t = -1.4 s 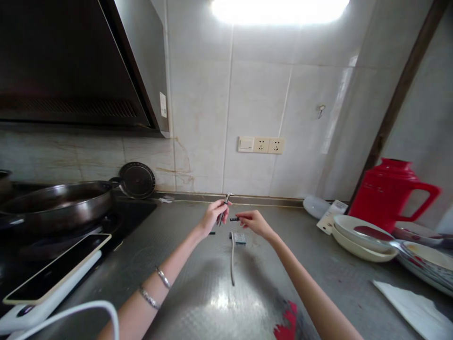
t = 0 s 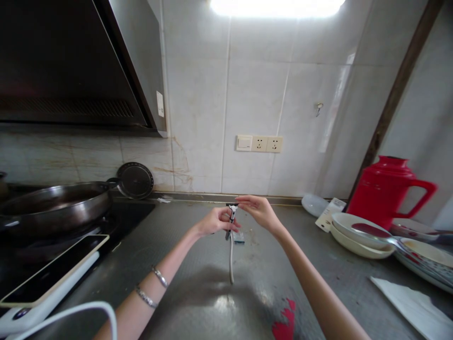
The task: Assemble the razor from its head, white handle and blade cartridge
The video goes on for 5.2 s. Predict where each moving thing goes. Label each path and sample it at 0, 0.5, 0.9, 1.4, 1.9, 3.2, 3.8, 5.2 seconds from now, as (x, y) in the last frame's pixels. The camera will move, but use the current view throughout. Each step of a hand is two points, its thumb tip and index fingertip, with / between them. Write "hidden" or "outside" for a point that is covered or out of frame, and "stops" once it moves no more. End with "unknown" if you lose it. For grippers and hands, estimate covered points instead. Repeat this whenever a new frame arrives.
black and silver razor handle: (231, 220) (231, 221) (231, 220) (232, 220) (232, 217) (226, 211) (225, 242) (225, 247)
green and black blade cartridge: (232, 204) (232, 204) (232, 203) (233, 203) (233, 200) (226, 191) (222, 232) (224, 230)
left hand: (237, 229)/(235, 222) (237, 228)/(236, 221) (237, 227)/(236, 220) (238, 224)/(236, 221) (237, 222)/(235, 218) (226, 207)/(226, 197) (210, 214)/(210, 216) (205, 233)/(208, 234)
right hand: (240, 205)/(236, 200) (240, 205)/(236, 201) (240, 205)/(236, 201) (241, 205)/(238, 202) (242, 203)/(239, 199) (227, 216)/(228, 225) (228, 244)/(230, 250) (248, 225)/(249, 234)

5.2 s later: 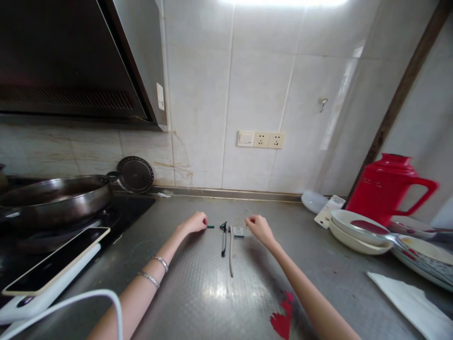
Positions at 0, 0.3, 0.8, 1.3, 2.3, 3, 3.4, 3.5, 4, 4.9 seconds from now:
black and silver razor handle: (224, 241) (224, 241) (224, 241) (224, 241) (224, 241) (225, 241) (223, 228) (222, 221) (236, 221) (288, 236)
green and black blade cartridge: (223, 225) (223, 225) (223, 225) (223, 225) (223, 225) (225, 224) (223, 213) (222, 206) (234, 203) (277, 222)
green and black blade cartridge: (210, 227) (211, 225) (230, 225) (240, 228) (238, 231) (239, 232) (239, 232) (239, 232) hidden hidden
left hand: (205, 228)/(208, 229) (207, 226)/(209, 226) (226, 226)/(227, 226) (225, 227)/(225, 226) (223, 230)/(223, 231) (228, 236)/(224, 238) (226, 224)/(221, 230) (226, 217)/(221, 225) (239, 216)/(235, 224) (240, 244)/(234, 245)
right hand: (248, 220)/(249, 229) (244, 220)/(244, 225) (235, 228)/(233, 227) (245, 230)/(245, 230) (244, 232)/(243, 232) (248, 226)/(246, 228) (245, 221)/(243, 224) (240, 220)/(240, 224) (236, 234)/(240, 241) (292, 248)/(296, 253)

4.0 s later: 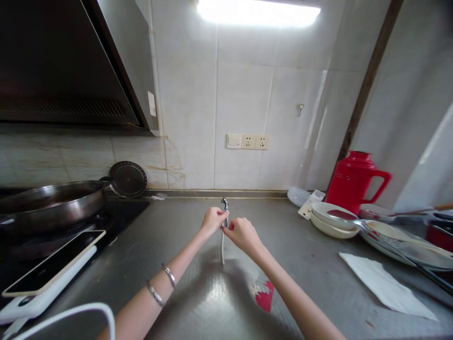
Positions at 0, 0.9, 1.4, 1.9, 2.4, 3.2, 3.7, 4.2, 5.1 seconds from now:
black and silver razor handle: (226, 216) (273, 228) (276, 234) stops
green and black blade cartridge: (224, 200) (264, 216) (269, 221) stops
long white handle: (222, 247) (222, 247) (222, 241) (224, 238) (248, 230) (289, 240) stops
clear plastic cartridge case: (229, 228) (229, 228) (229, 228) (229, 228) (229, 228) (231, 227) (230, 227) (238, 226) (285, 227)
left hand: (228, 212)/(225, 220) (230, 238)/(225, 239) (224, 242)/(220, 243) (225, 238)/(222, 240) (249, 241)/(246, 239) (227, 226)/(228, 224) (226, 233)/(228, 219) (236, 234)/(236, 219) (244, 231)/(240, 216)
right hand: (225, 228)/(229, 234) (276, 238)/(280, 242) (281, 239)/(287, 247) (270, 231)/(277, 241) (246, 227)/(244, 230) (285, 232)/(284, 235) (286, 228)/(286, 232) (279, 227)/(276, 221) (290, 235)/(283, 218)

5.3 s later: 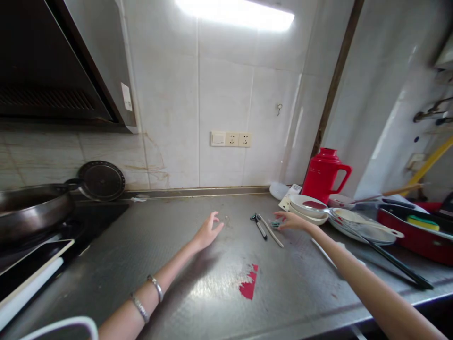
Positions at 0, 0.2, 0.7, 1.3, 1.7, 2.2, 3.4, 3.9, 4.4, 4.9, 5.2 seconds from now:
black and silver razor handle: (260, 229) (260, 229) (260, 229) (260, 229) (260, 229) (260, 229) (260, 228) (261, 228) (244, 219) (219, 223) (205, 234)
green and black blade cartridge: (253, 217) (253, 217) (253, 217) (253, 217) (253, 217) (253, 217) (254, 220) (254, 219) (237, 208) (212, 211) (200, 219)
left hand: (222, 224)/(219, 214) (219, 224)/(218, 214) (197, 224)/(199, 220) (163, 233)/(162, 227) (163, 234)/(163, 228) (164, 234)/(163, 228) (183, 232)/(186, 229) (201, 236)/(205, 235) (214, 226)/(216, 229) (221, 218)/(220, 228) (206, 230)/(203, 235)

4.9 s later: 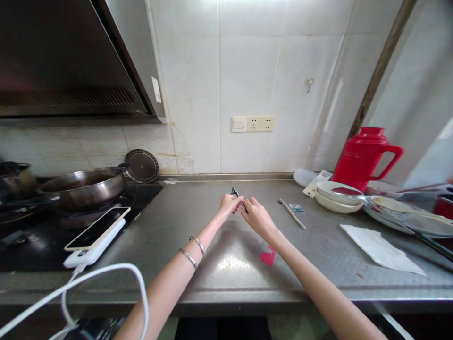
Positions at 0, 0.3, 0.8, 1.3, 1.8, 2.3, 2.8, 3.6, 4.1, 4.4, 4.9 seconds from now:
black and silver razor handle: (241, 201) (227, 210) (221, 209) stops
green and black blade cartridge: (234, 191) (222, 199) stops
long white handle: (292, 214) (292, 214) (292, 214) (292, 213) (283, 211) (237, 212) (233, 213) stops
clear plastic cartridge case: (297, 209) (297, 209) (297, 209) (297, 209) (297, 209) (297, 209) (297, 209) (298, 207) (294, 206) (268, 200) (245, 210)
left hand: (242, 197)/(241, 206) (228, 208)/(225, 212) (225, 209)/(221, 211) (224, 209)/(219, 215) (224, 210)/(220, 214) (223, 211)/(220, 212) (224, 211)/(220, 213) (221, 198)/(220, 204) (227, 197)/(225, 198) (239, 205)/(237, 193) (245, 219)/(242, 207)
right hand: (243, 207)/(242, 205) (250, 206)/(250, 205) (259, 207)/(259, 211) (289, 212)/(292, 212) (280, 209)/(284, 213) (236, 209)/(239, 211) (232, 210)/(235, 212) (307, 212)/(295, 203) (298, 210)/(293, 199) (273, 206)/(269, 192) (251, 216)/(245, 201)

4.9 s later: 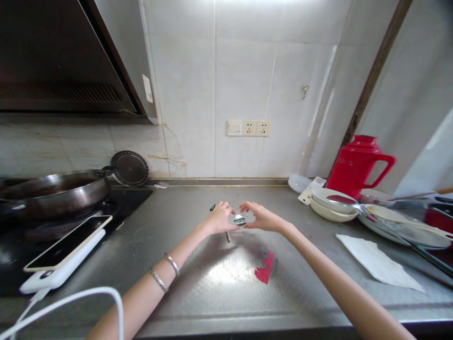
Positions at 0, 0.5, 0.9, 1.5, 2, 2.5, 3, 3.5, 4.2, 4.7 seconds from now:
black and silver razor handle: (214, 220) (214, 220) (214, 220) (214, 220) (214, 220) (214, 220) (214, 220) (214, 213) (203, 201) (203, 201)
green and black blade cartridge: (212, 208) (212, 208) (212, 208) (212, 208) (212, 208) (212, 208) (212, 208) (215, 207) (208, 196) (206, 197)
left hand: (239, 230)/(236, 216) (237, 221)/(233, 212) (235, 221)/(231, 214) (203, 208)/(199, 201) (195, 210)/(193, 206) (194, 210)/(193, 206) (208, 206)/(205, 209) (216, 216)/(213, 219) (207, 195)/(210, 204) (206, 198)/(207, 206)
right hand: (245, 227)/(239, 210) (251, 225)/(247, 206) (252, 225)/(248, 210) (259, 211)/(257, 208) stops

